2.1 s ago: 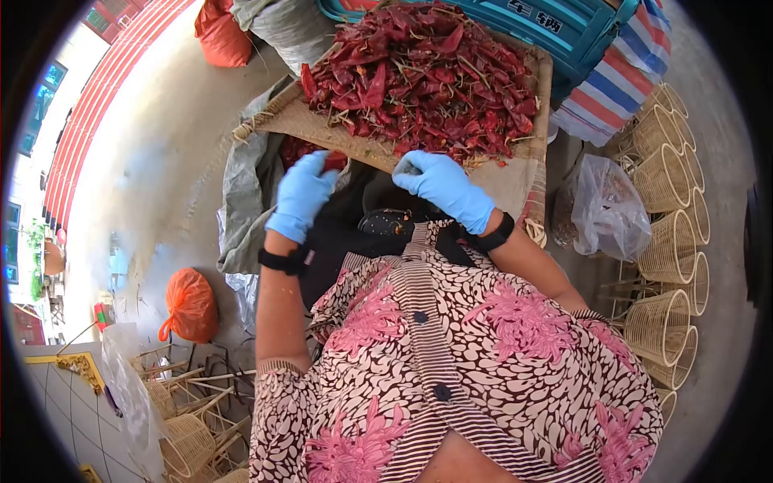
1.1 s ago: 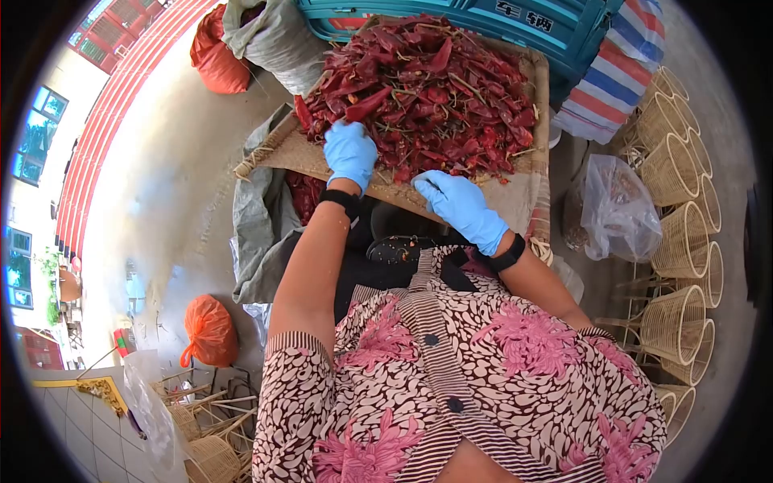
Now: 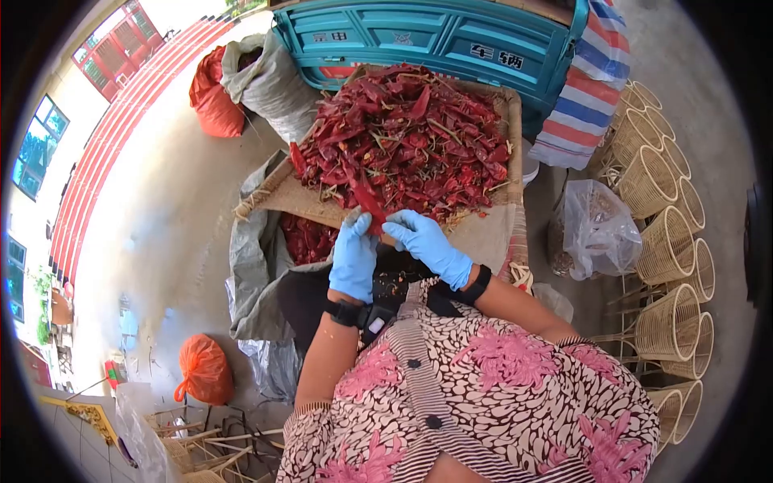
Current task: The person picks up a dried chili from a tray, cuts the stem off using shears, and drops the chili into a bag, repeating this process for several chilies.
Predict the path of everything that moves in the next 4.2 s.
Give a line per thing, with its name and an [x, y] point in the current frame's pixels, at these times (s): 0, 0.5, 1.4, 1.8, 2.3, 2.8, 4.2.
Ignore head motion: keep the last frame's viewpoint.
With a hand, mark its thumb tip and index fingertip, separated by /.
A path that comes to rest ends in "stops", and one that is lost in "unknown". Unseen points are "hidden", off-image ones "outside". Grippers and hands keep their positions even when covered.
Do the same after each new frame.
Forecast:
long bright red dried chili: [367, 202] [368, 214] [373, 242] [358, 225] [358, 199] stops
small blue-handled shears: hidden hidden [416, 270] [405, 260] [395, 252] hidden hidden
left hand: [362, 218]/[364, 209] [361, 220]/[379, 210] [379, 252]/[383, 244] [355, 233]/[353, 217] [340, 221]/[332, 200] [328, 378]/[329, 375] [346, 422]/[349, 422]
right hand: [386, 226]/[390, 225] [382, 239]/[384, 248] [394, 240]/[409, 252] [387, 258]/[397, 257] [392, 259]/[391, 250] [396, 287]/[393, 277] [397, 300]/[391, 286]

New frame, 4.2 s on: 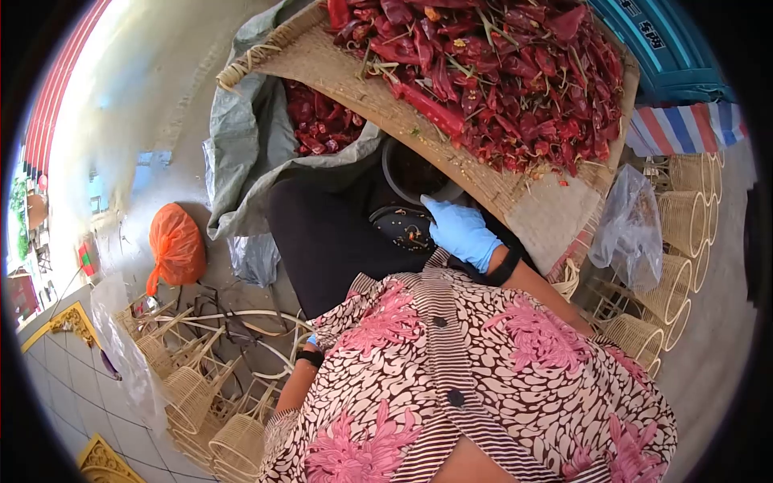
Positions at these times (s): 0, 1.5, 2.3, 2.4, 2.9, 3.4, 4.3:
long bright red dried chili: [429, 107] [429, 107] [429, 107] [429, 107] [429, 107] [429, 107] [428, 86]
gray-green woven sack of chilies: [296, 139] [296, 139] [296, 139] [296, 139] [293, 107] [303, 118] [303, 116]
left hand: [337, 331]/[339, 329] [314, 324]/[316, 321] [259, 284]/[258, 281] [231, 252]/[227, 252] [334, 149]/[335, 131] [414, 194]/[402, 177] [345, 160]/[344, 156]
right hand: [435, 224]/[429, 203] [473, 190]/[463, 123] [477, 187]/[467, 121] [474, 186]/[468, 121] [458, 192]/[458, 137] [405, 243]/[394, 208] [446, 115]/[462, 101]

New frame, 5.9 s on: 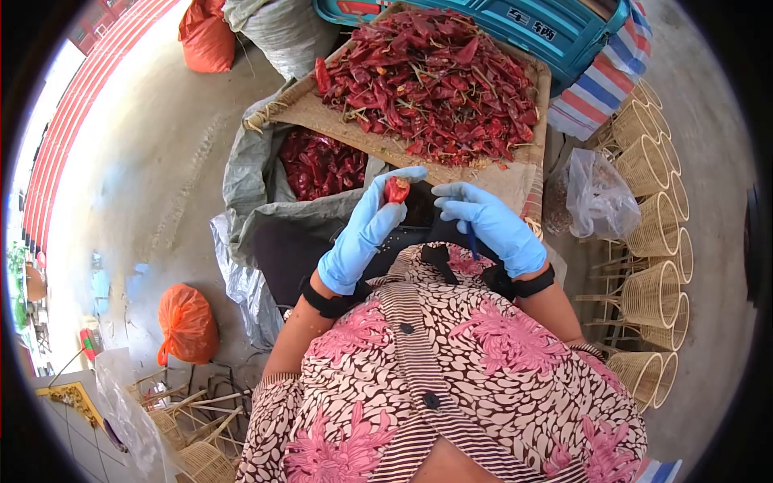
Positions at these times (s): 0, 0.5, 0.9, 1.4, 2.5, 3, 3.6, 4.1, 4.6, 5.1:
long bright red dried chili: [396, 190] [391, 207] [393, 214] [396, 211] [419, 199] [416, 207] [423, 213] [428, 218] [415, 202] [353, 194]
small blue-handled shears: [467, 229] [464, 213] [440, 216] [440, 213] hidden [469, 208] [437, 220] [470, 191] [441, 199] [449, 198]
left hand: [406, 202]/[417, 178] [401, 219]/[413, 189] [401, 220]/[405, 193] [401, 220]/[407, 191] [416, 203]/[430, 176] [415, 210]/[418, 196] [421, 225]/[429, 210] [425, 216]/[430, 203] [418, 196]/[422, 183] [350, 187]/[354, 178]
right hand: [445, 205]/[437, 190] [447, 230]/[451, 194] [431, 232]/[435, 201] [427, 231]/[432, 202] [429, 210]/[422, 195] [439, 215]/[440, 190] [433, 226]/[439, 212] [455, 197]/[448, 204] [430, 201]/[430, 199] [434, 198]/[434, 198]

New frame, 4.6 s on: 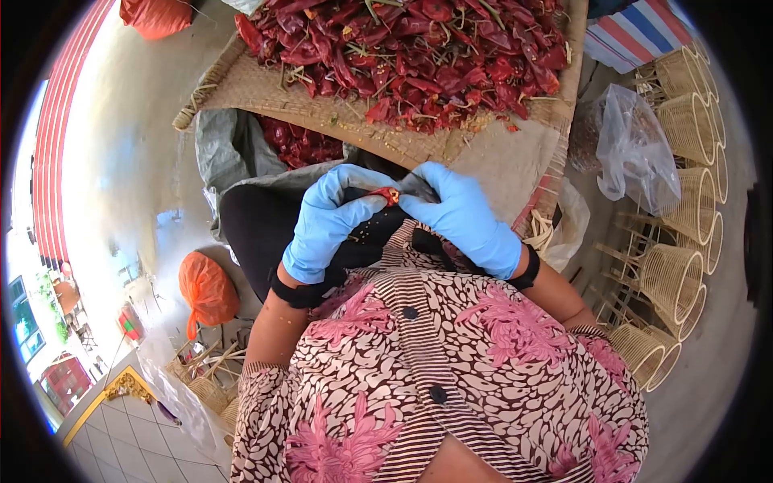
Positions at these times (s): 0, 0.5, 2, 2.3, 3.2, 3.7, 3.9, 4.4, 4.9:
long bright red dried chili: [385, 196] [321, 165] hidden hidden hidden hidden hidden hidden hidden
small blue-handled shears: [419, 190] [432, 184] [443, 205] [424, 254] [452, 248] [429, 212] [462, 209] [426, 204] [405, 282]
wide dark red dried chili: hidden hidden [410, 123] [390, 174] [396, 200] [378, 204] [378, 201] [391, 205] [377, 220]
left hand: [381, 203]/[385, 184] [311, 168]/[314, 156] [389, 176]/[374, 95] [389, 207]/[388, 135] [376, 242]/[390, 172] [381, 224]/[391, 193] [383, 214]/[388, 190] [394, 221]/[398, 189] [387, 233]/[395, 208]
right hand: [402, 198]/[405, 190] [409, 189]/[412, 183] [426, 136]/[409, 152] [400, 177]/[390, 196] [440, 176]/[429, 214] [399, 222]/[390, 216] [409, 216]/[429, 209] [389, 194]/[404, 211] [435, 196]/[423, 228]

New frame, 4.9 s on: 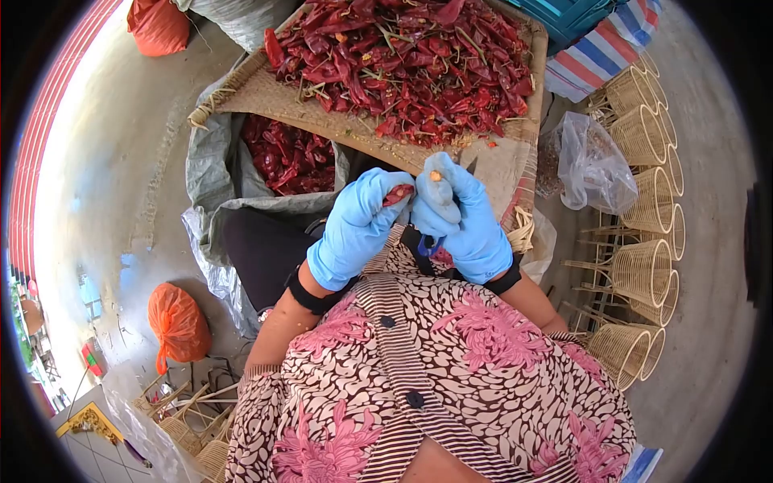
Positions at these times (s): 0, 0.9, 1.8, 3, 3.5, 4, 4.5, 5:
small blue-handled shears: [428, 239] [441, 180] [493, 111] [434, 144] [430, 175] [492, 119] [446, 153] [447, 165]
wide dark red dried chili: [397, 194] [353, 170] hidden hidden hidden hidden hidden hidden
small red dried chili: hidden hidden hidden [423, 140] [392, 155] [268, 155] hidden hidden
plump dark red dried chili: hidden hidden hidden hidden hidden hidden [411, 159] [408, 179]
left hand: [407, 205]/[412, 185] [364, 185]/[365, 140] [365, 163]/[376, 128] [398, 169]/[402, 157] [385, 160]/[384, 150] [277, 157]/[263, 139] [406, 153]/[415, 130] [423, 187]/[416, 136]
right hand: [450, 164]/[442, 189] [432, 183]/[443, 178] [479, 109]/[481, 105] [433, 149]/[442, 144] [426, 173]/[424, 169] [487, 125]/[493, 117] [424, 154]/[423, 146] [414, 163]/[426, 165]

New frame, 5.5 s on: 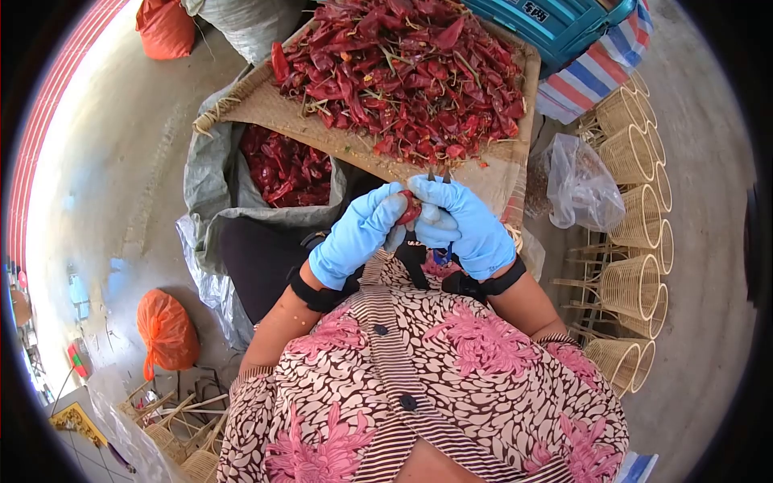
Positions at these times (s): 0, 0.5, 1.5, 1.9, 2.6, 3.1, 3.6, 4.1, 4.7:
small blue-handled shears: [440, 217] [418, 261] [461, 155] [470, 139] [422, 177] [408, 241] [406, 196] [476, 124] hidden
plump dark red dried chili: [408, 209] [384, 211] hidden hidden hidden hidden hidden hidden hidden
short red dried chili: hidden hidden hidden [453, 134] [423, 161] [393, 190] [310, 175] hidden hidden
left hand: [398, 199]/[415, 205] [373, 187]/[393, 207] [350, 205]/[347, 195] [371, 191]/[378, 178] [404, 192]/[409, 182] [379, 182]/[392, 184] [320, 174]/[319, 160] [304, 183]/[301, 171] [355, 177]/[359, 161]
right hand: [423, 179]/[433, 214] [418, 178]/[432, 213] [453, 157]/[457, 153] [453, 146]/[456, 132] [399, 177]/[410, 188] [421, 161]/[422, 204] [394, 201]/[407, 203] [469, 132]/[475, 126] [469, 132]/[471, 140]

